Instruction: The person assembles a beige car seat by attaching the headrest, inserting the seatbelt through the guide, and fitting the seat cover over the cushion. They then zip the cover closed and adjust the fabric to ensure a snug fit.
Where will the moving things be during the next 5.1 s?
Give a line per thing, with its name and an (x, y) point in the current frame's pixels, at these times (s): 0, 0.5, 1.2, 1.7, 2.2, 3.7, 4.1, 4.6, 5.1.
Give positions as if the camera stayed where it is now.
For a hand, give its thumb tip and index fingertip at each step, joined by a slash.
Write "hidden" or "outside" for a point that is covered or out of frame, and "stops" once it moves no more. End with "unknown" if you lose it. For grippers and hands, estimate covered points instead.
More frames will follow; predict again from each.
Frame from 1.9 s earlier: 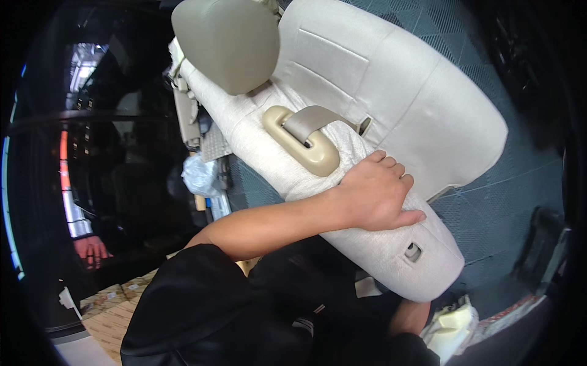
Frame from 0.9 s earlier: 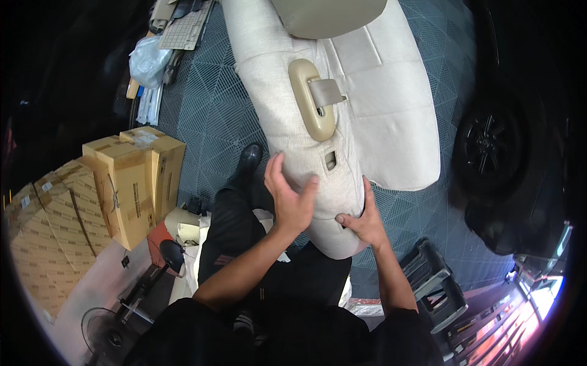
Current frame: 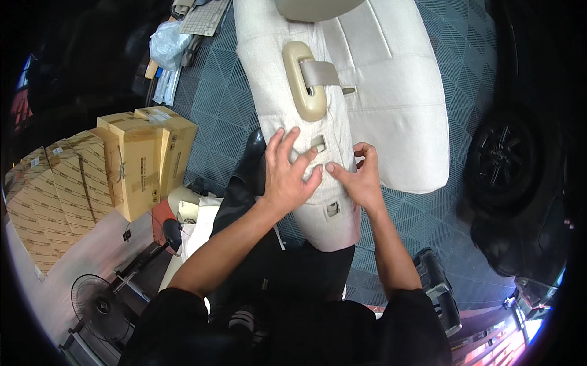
beige car seat with headrest: (339, 110) (338, 114) (331, 97) (353, 79) (357, 86) (363, 85) (366, 78) (339, 81) (321, 93)
cream fabric backrest cover: (298, 124) (296, 129) (295, 115) (337, 83) (348, 86) (357, 84) (362, 77) (332, 87) (279, 113)
left hand: (316, 169)/(315, 151) (318, 170)/(292, 169) (320, 170)/(312, 177) (280, 156)/(287, 162) (290, 149)/(296, 163) (286, 124)/(302, 124) (292, 125)/(306, 126) (288, 114)/(299, 121) (240, 120)/(246, 124)
right hand: (330, 164)/(355, 147) (333, 152)/(351, 160) (345, 151)/(358, 152) (395, 167)/(414, 151) (419, 215)/(455, 187) (430, 212)/(447, 190) (418, 238)/(447, 212) (359, 186)/(395, 149) (336, 148)/(343, 137)

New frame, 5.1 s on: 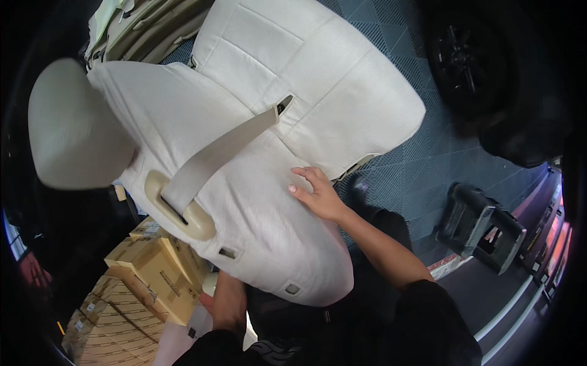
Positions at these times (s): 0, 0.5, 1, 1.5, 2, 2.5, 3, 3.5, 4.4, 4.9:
beige car seat with headrest: (248, 146) (273, 145) (293, 146) (300, 136) (301, 133) (301, 133) (282, 145) (270, 149) (265, 147) (259, 144)
cream fabric backrest cover: (229, 183) (219, 191) (236, 191) (243, 178) (245, 185) (246, 180) (228, 198) (214, 199) (211, 190) (216, 190)
left hand: (207, 205)/(216, 202) (86, 239)/(96, 225) (273, 161)/(271, 152) (262, 148)/(271, 133) (249, 164)/(254, 159) (272, 147)/(275, 141) (297, 175)/(282, 159) (295, 174)/(278, 159) (289, 166)/(277, 157) (246, 136)/(237, 132)
right hand: (291, 189)/(295, 170) (289, 172)/(288, 171) (286, 184)/(284, 185) (306, 193)/(309, 191) (310, 209)/(308, 205) (319, 199)/(318, 189) (310, 182)/(312, 185) (305, 179)/(306, 184) (286, 170)/(289, 174) (278, 165)/(287, 172)

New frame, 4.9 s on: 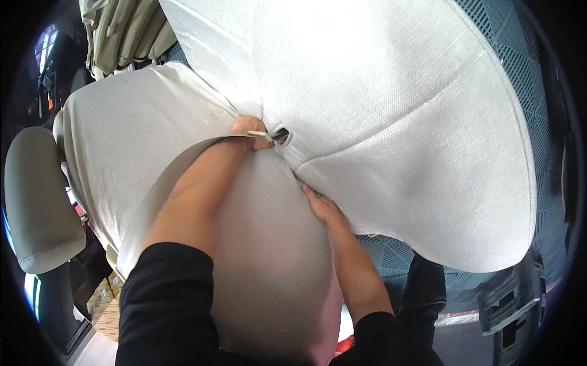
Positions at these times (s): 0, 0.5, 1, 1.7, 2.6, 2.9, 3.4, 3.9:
beige car seat with headrest: (275, 165) (276, 165) (272, 160) (274, 155) (263, 190) (272, 189) (335, 85) (376, 48)
cream fabric backrest cover: (225, 210) (224, 208) (226, 210) (226, 205) (243, 227) (287, 182) (332, 92) (376, 60)
left hand: (272, 140)/(262, 132) (294, 159)/(286, 137) (288, 147)/(278, 132) (245, 116)/(242, 102) outside/(182, 342) (243, 296)/(243, 282) (247, 239)/(259, 237) (242, 187)/(260, 184)
right hand: (307, 186)/(326, 187) (299, 177)/(307, 178) (308, 189)/(314, 188) (306, 186)/(320, 190) (349, 242)/(349, 221) (465, 291)/(447, 257) (538, 179)/(548, 158) (471, 130)/(545, 154)

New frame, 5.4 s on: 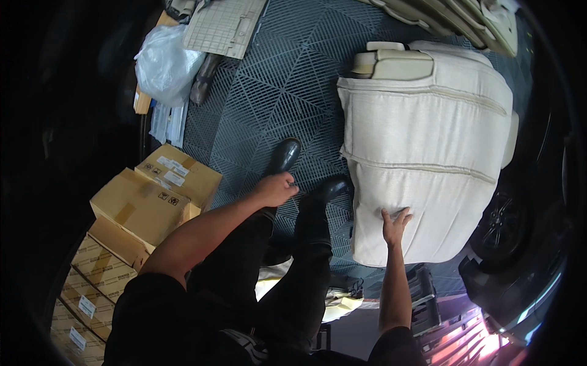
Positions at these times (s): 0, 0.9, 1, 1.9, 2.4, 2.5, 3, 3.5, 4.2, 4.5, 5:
beige car seat with headrest: (422, 151) (432, 157) (437, 157) (440, 152) (443, 149) (442, 151) (445, 152) (447, 153) (442, 164) stops
cream fabric backrest cover: (422, 156) (426, 157) (429, 156) (431, 157) (434, 154) (433, 156) (435, 154) (436, 156) (426, 158) stops
left hand: (298, 189)/(292, 181) (348, 164)/(338, 155) (353, 161)/(344, 152) (372, 43)/(362, 40) (336, 52)/(327, 51) (338, 56)/(329, 54) unknown
right hand: (383, 211)/(408, 209) (370, 207)/(396, 201) (369, 206)/(395, 200) (383, 165)/(390, 191) (379, 158)/(391, 180) (378, 159)/(390, 180) (373, 155)/(385, 173) (370, 156)/(381, 169) (341, 157)/(338, 157) (344, 161)/(340, 161) (347, 170)/(342, 169)

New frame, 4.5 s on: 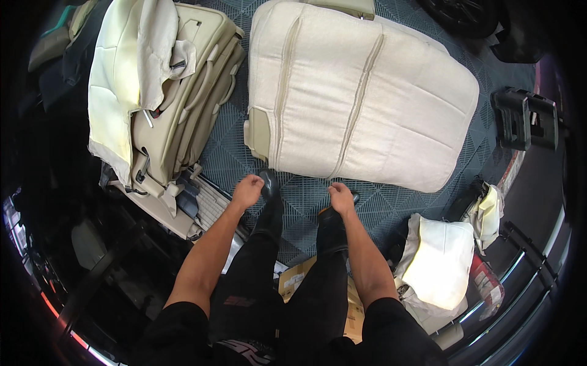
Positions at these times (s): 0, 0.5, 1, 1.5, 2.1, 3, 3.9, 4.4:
cream fabric backrest cover: (360, 96) (360, 98) (362, 96) (359, 96) (361, 96) (354, 101) (341, 131) (352, 145)
left hand: (262, 180)/(259, 179) (271, 180)/(268, 179) (269, 181)/(265, 181) (267, 183)/(263, 183) (268, 183)/(264, 183) (265, 183)/(262, 183) (292, 195)/(290, 196) (326, 205)/(329, 205)
right hand: (330, 187)/(333, 184) (339, 185)/(342, 183) (335, 182)/(340, 180) (333, 184)/(336, 182) (333, 184)/(337, 180) (330, 189)/(328, 191) (324, 185)/(322, 187) (334, 208)/(332, 211)

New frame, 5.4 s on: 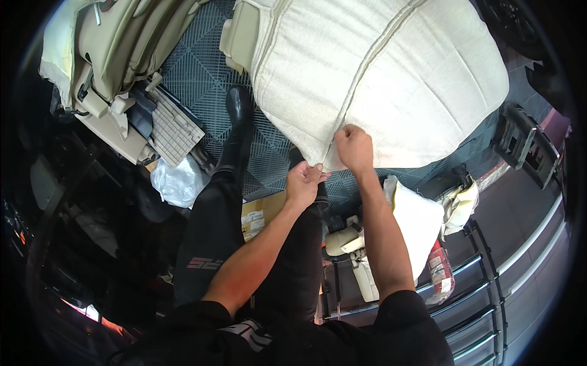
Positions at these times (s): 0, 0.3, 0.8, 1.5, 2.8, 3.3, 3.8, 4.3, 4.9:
cream fabric backrest cover: (376, 78) (375, 77) (371, 72) (364, 60) (376, 40) (414, 46) (419, 50) (423, 56) (441, 64)
left hand: (321, 164)/(323, 164) (321, 166)/(323, 167) (328, 184)/(328, 188) (309, 189)/(309, 190) (238, 138)/(248, 127) unknown
right hand: (339, 132)/(340, 139) (352, 106)/(355, 115) (379, 68)/(380, 76) (419, 5)/(419, 13) (403, 82)/(398, 92) (334, 143)/(329, 145) (343, 244)/(339, 241) (415, 148)/(412, 148) (476, 132)/(472, 133)

